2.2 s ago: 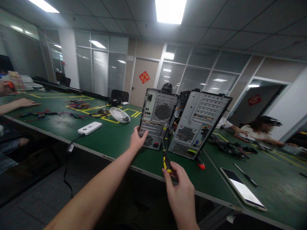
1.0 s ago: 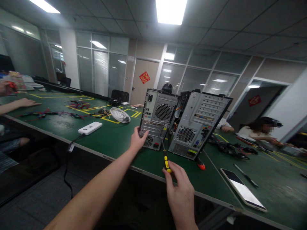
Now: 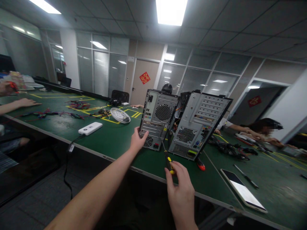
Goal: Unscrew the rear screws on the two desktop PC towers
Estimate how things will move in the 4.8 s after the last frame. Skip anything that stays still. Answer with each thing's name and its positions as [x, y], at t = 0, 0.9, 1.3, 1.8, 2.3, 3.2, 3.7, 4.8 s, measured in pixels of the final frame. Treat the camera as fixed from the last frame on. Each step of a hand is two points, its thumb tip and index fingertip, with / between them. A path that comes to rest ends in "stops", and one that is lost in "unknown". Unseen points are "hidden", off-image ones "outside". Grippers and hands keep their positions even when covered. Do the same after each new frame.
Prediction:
right hand: [168, 170]/[168, 163] [168, 171]/[166, 163] [169, 171]/[167, 163] [169, 170]/[169, 163] [168, 166]/[169, 160] [165, 160]/[166, 160] stops

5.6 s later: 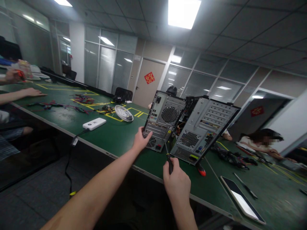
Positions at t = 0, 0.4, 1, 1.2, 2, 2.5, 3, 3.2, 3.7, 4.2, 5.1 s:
black and yellow screwdriver: [170, 163] [169, 163] [171, 163] [170, 163] [181, 174] [182, 179] [174, 180] [173, 179] [167, 177] [168, 177] [165, 175]
left hand: [151, 133]/[145, 128] [151, 133]/[145, 128] [151, 133]/[145, 128] [151, 133]/[145, 128] [133, 138]/[131, 138] [133, 143]/[133, 145] [151, 149]/[149, 148] [152, 150]/[151, 148] [151, 151]/[152, 148] [152, 151]/[152, 149] [155, 151]/[152, 150]
right hand: [168, 163]/[169, 162] [167, 162]/[167, 162] [170, 161]/[168, 162] [170, 161]/[168, 163] [180, 175]/[178, 174] [181, 181]/[180, 178] [176, 186]/[173, 179] [174, 185]/[171, 177] [169, 184]/[165, 173] [169, 185]/[165, 173] [166, 182]/[163, 171]

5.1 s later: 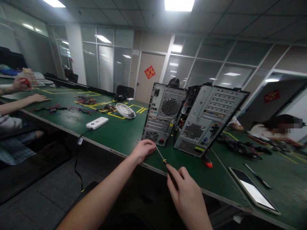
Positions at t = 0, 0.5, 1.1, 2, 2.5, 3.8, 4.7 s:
right hand: [169, 175]/[167, 165] [169, 172]/[168, 164] [166, 169]/[165, 162] [165, 168]/[165, 161] stops

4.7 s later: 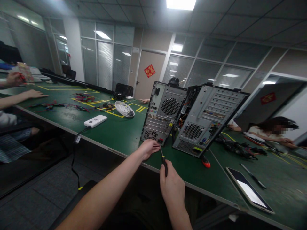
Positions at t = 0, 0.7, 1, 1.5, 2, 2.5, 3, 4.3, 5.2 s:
black and yellow screwdriver: [165, 165] [163, 164] [163, 166] [163, 167] [162, 166] [163, 166] [166, 163] [174, 149] [172, 148]
left hand: [159, 144]/[158, 142] [165, 154]/[164, 153] [167, 157]/[164, 153] [168, 157]/[166, 155] [165, 159]/[166, 155] [161, 149]/[160, 145] [158, 145]/[159, 148] stops
right hand: [164, 166]/[164, 161] [161, 164]/[163, 165] [160, 171]/[162, 163] [162, 175]/[159, 166] [162, 175]/[159, 165] [163, 174]/[159, 165] [165, 167]/[164, 160] [174, 151]/[171, 147] [171, 149]/[168, 146]

